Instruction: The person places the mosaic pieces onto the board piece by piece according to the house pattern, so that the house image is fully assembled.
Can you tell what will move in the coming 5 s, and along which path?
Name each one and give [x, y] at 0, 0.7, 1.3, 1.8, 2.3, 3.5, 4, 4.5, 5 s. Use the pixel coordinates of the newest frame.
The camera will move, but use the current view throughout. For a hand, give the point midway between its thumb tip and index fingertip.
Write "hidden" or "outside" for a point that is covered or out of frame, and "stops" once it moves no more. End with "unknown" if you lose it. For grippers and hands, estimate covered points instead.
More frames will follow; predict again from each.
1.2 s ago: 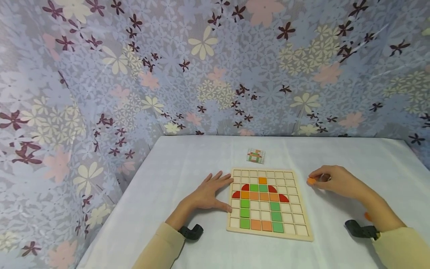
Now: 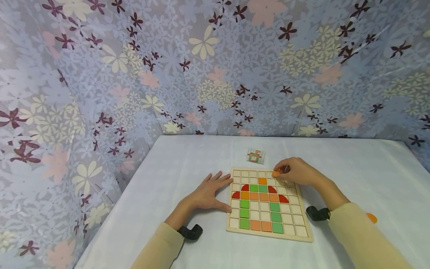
light orange round mosaic piece: [275, 173] [262, 174] stops
bright orange round mosaic piece: [372, 218] [372, 218] [372, 218] hidden hidden hidden [352, 207] [324, 192] [306, 182]
right hand: [280, 174] [268, 174] [272, 175] [294, 184] [332, 199] unknown

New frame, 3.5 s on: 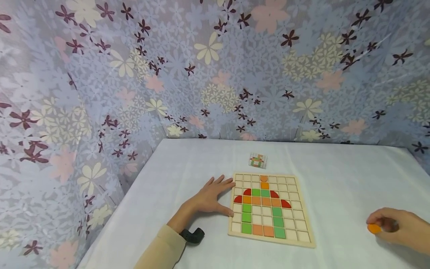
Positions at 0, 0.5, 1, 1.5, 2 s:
bright orange round mosaic piece: hidden [355, 213] [326, 198] [308, 187] [293, 178]

